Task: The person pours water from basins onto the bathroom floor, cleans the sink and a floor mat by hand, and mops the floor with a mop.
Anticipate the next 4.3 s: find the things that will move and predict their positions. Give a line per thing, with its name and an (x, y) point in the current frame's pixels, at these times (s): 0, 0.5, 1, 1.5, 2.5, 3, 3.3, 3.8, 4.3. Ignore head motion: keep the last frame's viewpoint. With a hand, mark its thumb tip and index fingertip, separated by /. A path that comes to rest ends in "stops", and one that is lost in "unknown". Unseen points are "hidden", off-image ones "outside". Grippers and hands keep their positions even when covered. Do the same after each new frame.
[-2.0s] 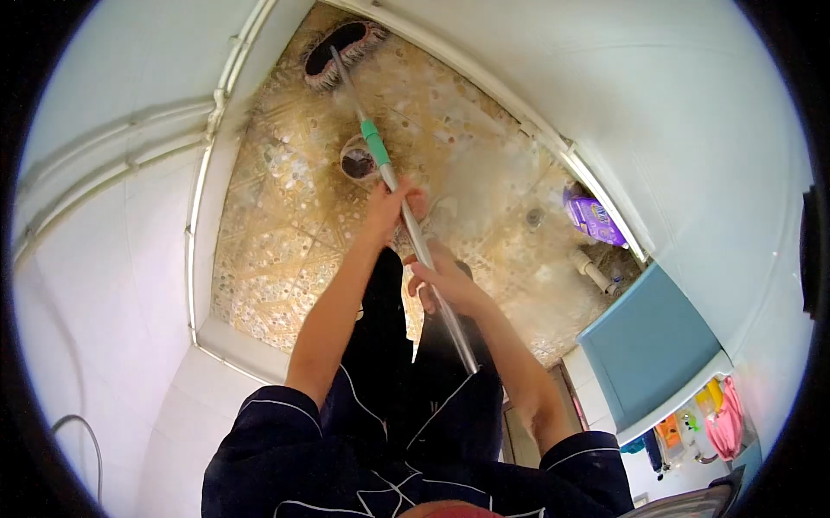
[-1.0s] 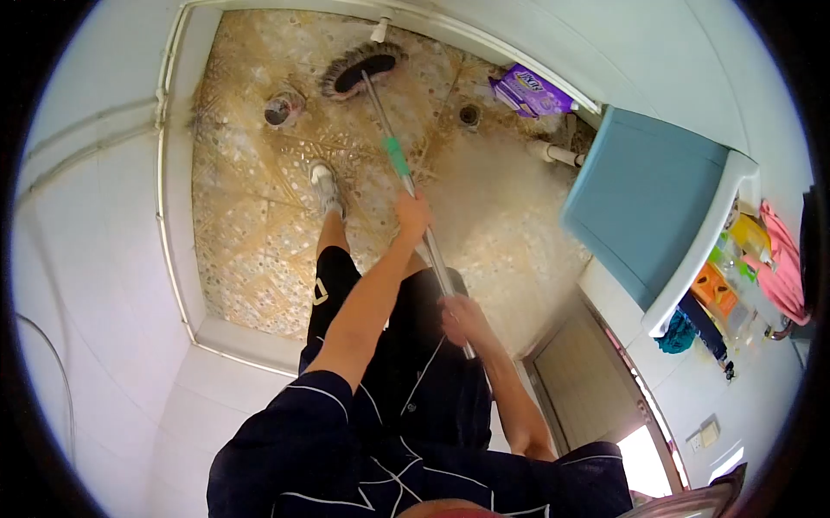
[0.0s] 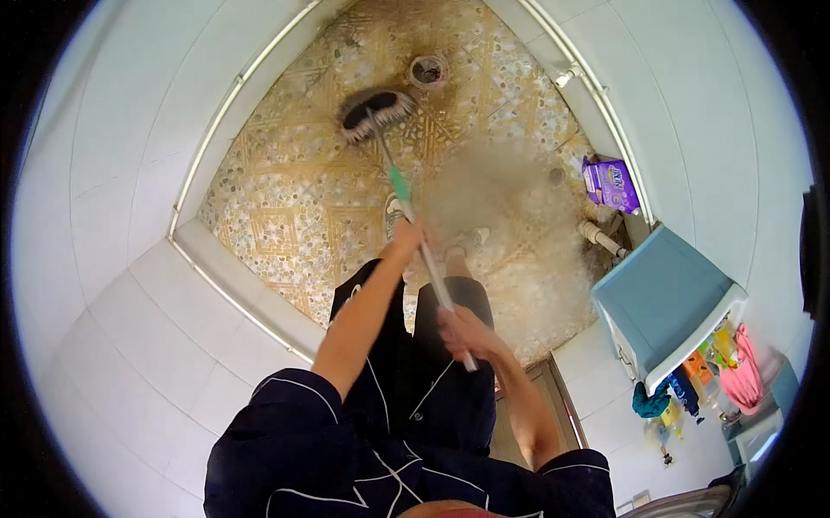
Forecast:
mop with silver handle and green collar: (399, 185) (328, 156) (472, 263) (540, 285) (259, 298) (290, 316) (384, 305) (404, 300) (215, 273)
left hand: (419, 219)/(419, 228) (352, 185)/(350, 192) (478, 285)/(472, 292) (529, 311)/(520, 310) (290, 301)/(292, 304) (330, 320)/(332, 326) (432, 321)/(421, 320) (455, 327)/(452, 322) (253, 271)/(258, 274)
right hand: (441, 311)/(446, 324) (365, 266)/(362, 275) (505, 365)/(496, 364) (545, 385)/(538, 381) (307, 353)/(310, 345) (357, 371)/(363, 373) (458, 391)/(453, 389) (477, 397)/(471, 387) (268, 326)/(272, 324)

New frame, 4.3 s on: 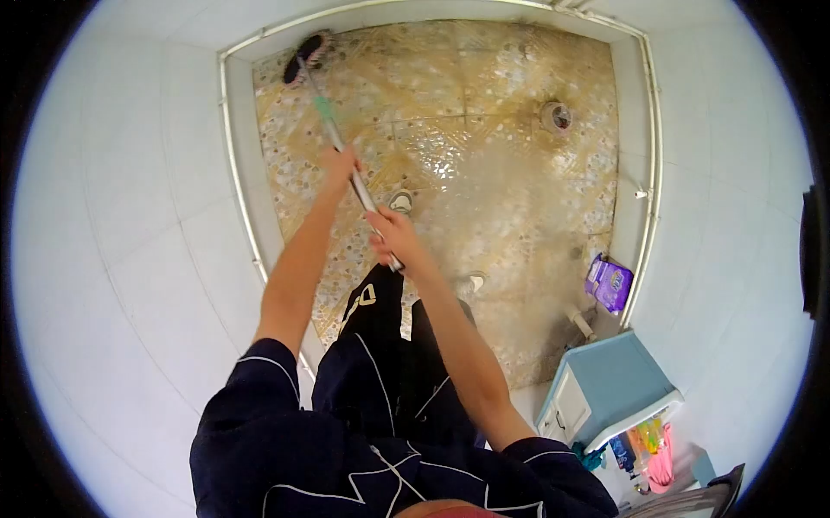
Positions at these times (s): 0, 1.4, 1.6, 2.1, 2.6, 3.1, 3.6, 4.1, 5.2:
mop with silver handle and green collar: (324, 110) (567, 198) (560, 106) (558, 118) (549, 280) (617, 254) (669, 111) (639, 178) (658, 114)
left hand: (351, 146)/(351, 154) (553, 258)/(544, 252) (530, 153)/(522, 159) (528, 168)/(521, 172) (509, 324)/(504, 312) (582, 294)/(575, 296) (641, 124)/(635, 125) (600, 207)/(594, 202) (628, 135)/(621, 132)
right hand: (370, 215)/(369, 216) (568, 333)/(557, 319) (560, 217)/(549, 211) (547, 217)/(537, 208) (533, 387)/(527, 378) (585, 345)/(582, 354) (667, 159)/(663, 162) (634, 253)/(629, 252) (654, 169)/(649, 163)

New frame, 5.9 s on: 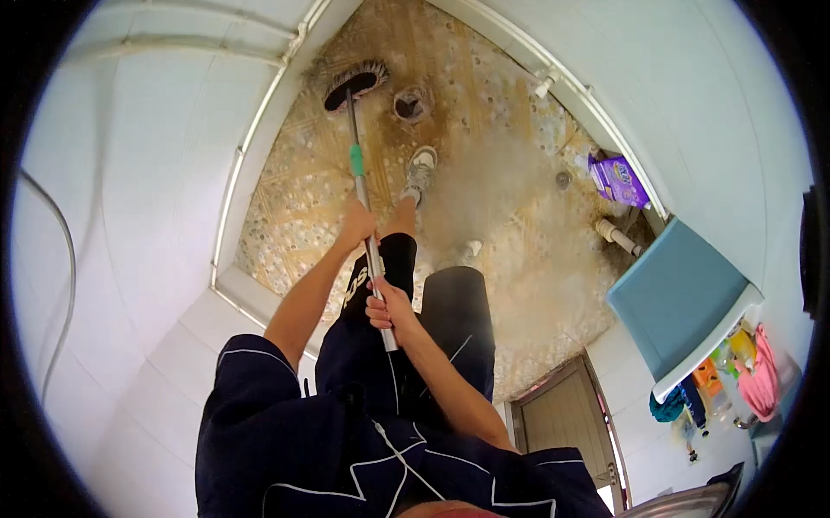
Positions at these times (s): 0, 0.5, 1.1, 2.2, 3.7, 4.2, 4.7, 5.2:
mop with silver handle and green collar: (357, 161) (374, 251) (289, 205) (477, 313) (437, 323) (479, 347) (315, 362) (303, 369)
left hand: (377, 212)/(369, 214) (411, 286)/(408, 288) (324, 226)/(324, 235) (505, 343)/(499, 343) (475, 337)/(471, 334) (515, 368)/(510, 364) (350, 357)/(355, 359) (337, 362)/(341, 365)
right hand: (380, 277)/(369, 289) (418, 356)/(405, 363) (335, 280)/(323, 284) (517, 399)/(500, 396) (489, 403)/(485, 405) (522, 421)/(518, 418) (369, 396)/(371, 397) (343, 399)/(340, 400)

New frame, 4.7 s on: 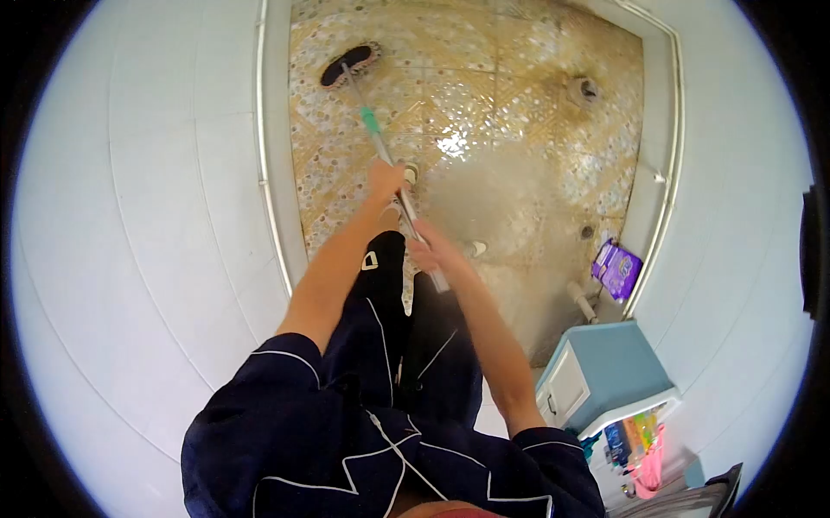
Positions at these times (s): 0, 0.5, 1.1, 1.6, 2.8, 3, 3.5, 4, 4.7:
mop with silver handle and green collar: (371, 123) (315, 120) (512, 240) (563, 264) (496, 112) (538, 193) (608, 210) (612, 42) (594, 221)
left hand: (403, 165)/(400, 174) (349, 160)/(348, 168) (519, 289)/(511, 296) (554, 311)/(546, 310) (492, 181)/(484, 175) (521, 257)/(512, 241) (580, 260)/(574, 257) (583, 77)/(577, 77) (551, 265)/(540, 255)
right hand: (418, 224)/(415, 229) (356, 200)/(342, 199) (531, 344)/(520, 338) (570, 364)/(561, 355) (531, 225)/(522, 224) (550, 315)/(541, 310) (599, 310)/(590, 296) (618, 101)/(611, 103) (603, 311)/(597, 312)

